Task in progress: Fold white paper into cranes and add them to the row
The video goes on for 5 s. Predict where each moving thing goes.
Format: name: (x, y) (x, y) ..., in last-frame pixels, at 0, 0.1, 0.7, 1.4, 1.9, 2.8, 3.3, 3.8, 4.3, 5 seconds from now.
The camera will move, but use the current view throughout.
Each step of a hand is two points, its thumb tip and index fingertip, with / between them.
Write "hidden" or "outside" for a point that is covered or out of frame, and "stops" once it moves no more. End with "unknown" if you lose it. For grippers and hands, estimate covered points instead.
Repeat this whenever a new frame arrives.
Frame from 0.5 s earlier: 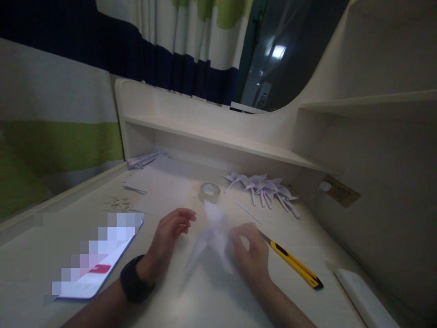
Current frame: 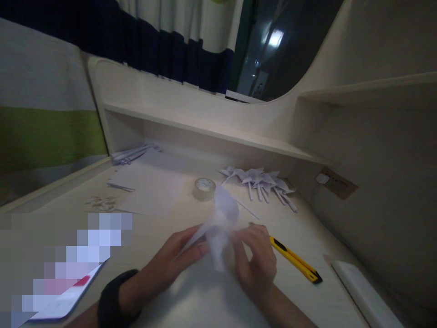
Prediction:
left hand: (209, 247)/(219, 233) (207, 248)/(218, 228) (201, 232)/(208, 233) (206, 235)/(215, 235) (206, 234)/(215, 234) (205, 232)/(214, 233) (206, 232)/(215, 237) (209, 235)/(217, 240) (210, 248)/(215, 243) (209, 243)/(214, 241)
right hand: (237, 239)/(233, 239) (236, 240)/(232, 240) (228, 240)/(225, 241) (228, 240)/(224, 238) (227, 240)/(225, 239) (228, 240)/(224, 240) (228, 241)/(224, 239) (228, 242)/(224, 242) (232, 238)/(227, 241) (231, 243)/(225, 246)

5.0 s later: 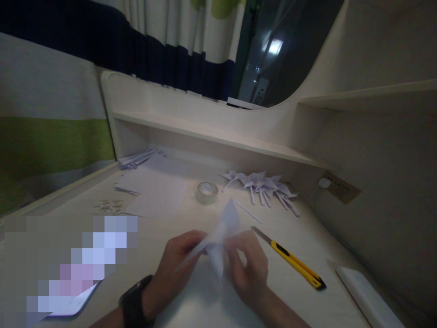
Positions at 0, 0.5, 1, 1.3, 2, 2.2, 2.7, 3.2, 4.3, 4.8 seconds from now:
white paper pinwheel: (218, 240) (220, 238) (219, 235) (220, 236) (220, 236) (219, 240) (216, 241) (216, 242) (215, 242) (275, 219)
left hand: (212, 246)/(217, 244) (212, 243)/(220, 235) (212, 241)/(221, 231) (212, 242)/(221, 244) (212, 243)/(222, 242) (211, 245)/(221, 241) (207, 242)/(215, 248) (206, 243)/(207, 251) (209, 244)/(207, 260) (231, 212)/(238, 210)
right hand: (233, 246)/(227, 248) (233, 245)/(229, 246) (233, 244)/(229, 243) (232, 244)/(229, 243) (232, 243)/(229, 244) (232, 245)/(228, 245) (230, 248)/(225, 250) (228, 243)/(226, 252) (227, 245)/(225, 252) (274, 216)/(270, 212)

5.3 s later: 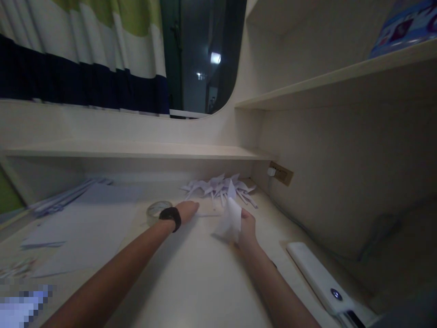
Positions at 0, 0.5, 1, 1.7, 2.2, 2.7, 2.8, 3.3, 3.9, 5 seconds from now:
white paper pinwheel: (230, 219) (221, 219) (214, 229) (209, 233) (194, 231) (187, 239) (182, 239) (179, 244) (178, 243) (175, 257)
rolled white paper stick: (208, 215) (188, 224) (167, 246) (132, 302) (148, 267) (136, 296) (134, 298) (134, 299) (134, 297) (120, 301)
left hand: (193, 212)/(196, 214) (165, 229)/(165, 224) (153, 236)/(156, 236) (169, 246)/(169, 247) (169, 245)/(175, 242) (177, 250)/(177, 265) (176, 250)/(174, 269) (178, 254)/(179, 265) (178, 254)/(181, 261) (172, 251)/(172, 263)
right hand: (233, 215)/(229, 212) (221, 223)/(220, 221) (216, 222)/(213, 220) (208, 233)/(207, 230) (207, 226)/(207, 226) (200, 235)/(200, 237) (198, 239)/(198, 243) (192, 247)/(192, 254) (190, 249)/(191, 257) (185, 260)/(190, 234)

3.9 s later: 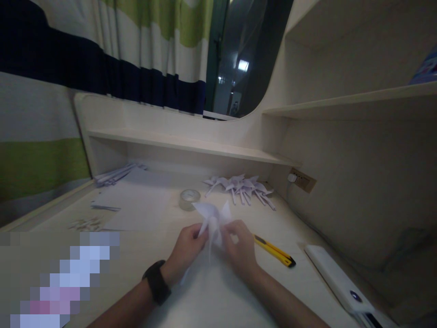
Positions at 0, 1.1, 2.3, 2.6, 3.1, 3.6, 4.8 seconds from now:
white paper pinwheel: (214, 222) (214, 231) (215, 238) (223, 228) (220, 230) (228, 233) (230, 240)
rolled white paper stick: (195, 248) (189, 246) (190, 257) (191, 260) (187, 255) hidden hidden
right hand: (224, 229)/(224, 236) (221, 236)/(227, 215) (216, 249)/(218, 235) (224, 235)/(226, 225) (225, 239)/(223, 224) (231, 239)/(233, 226) (234, 244)/(233, 230)

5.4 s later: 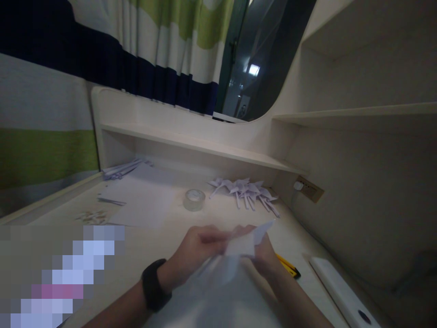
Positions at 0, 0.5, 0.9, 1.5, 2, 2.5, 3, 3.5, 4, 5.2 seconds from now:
white paper pinwheel: (238, 248) (226, 258) (223, 258) (222, 257) (221, 263) (219, 266) (236, 242) (222, 214) (226, 229) (225, 243)
rolled white paper stick: hidden hidden hidden hidden hidden hidden hidden (210, 261) (210, 265) (208, 274)
left hand: (230, 245)/(234, 237) (229, 249)/(232, 243) (227, 248)/(230, 244) (229, 253)/(231, 250) (227, 251)/(232, 254) (227, 252)/(232, 257) (225, 243)/(231, 244) (219, 226)/(222, 222) (218, 229)/(214, 224) (218, 235)/(216, 229)
right hand: (239, 250)/(241, 240) (238, 256)/(235, 246) (237, 258)/(234, 247) (234, 264)/(234, 248) (234, 267)/(231, 253) (239, 267)/(232, 253) (241, 247)/(242, 241) (225, 221)/(234, 195) (228, 230)/(225, 227) (228, 231)/(228, 238)

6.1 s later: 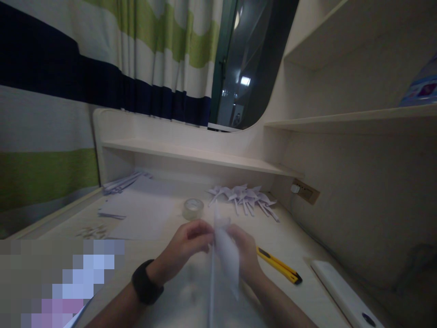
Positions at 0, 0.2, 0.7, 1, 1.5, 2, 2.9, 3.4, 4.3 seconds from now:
white paper pinwheel: (225, 248) (225, 248) (219, 239) (216, 236) (219, 233) (226, 225) (216, 208) (211, 205) (204, 202)
rolled white paper stick: (212, 282) (214, 282) (202, 278) (197, 276) (196, 280) (212, 252) (206, 243) (202, 245) (204, 233)
left hand: (214, 237)/(214, 236) (214, 235)/(214, 238) (214, 231)/(213, 237) (213, 232)/(216, 234) (212, 230)/(216, 232) (215, 241)/(223, 235) (211, 232)/(215, 227) (208, 231)/(211, 227) (205, 228)/(208, 219)
right hand: (224, 239)/(223, 242) (224, 241)/(223, 241) (229, 236)/(226, 239) (226, 239)/(224, 241) (228, 243)/(225, 242) (233, 231)/(231, 229) (226, 229)/(220, 237) (228, 232)/(228, 217) (205, 250)/(203, 251)

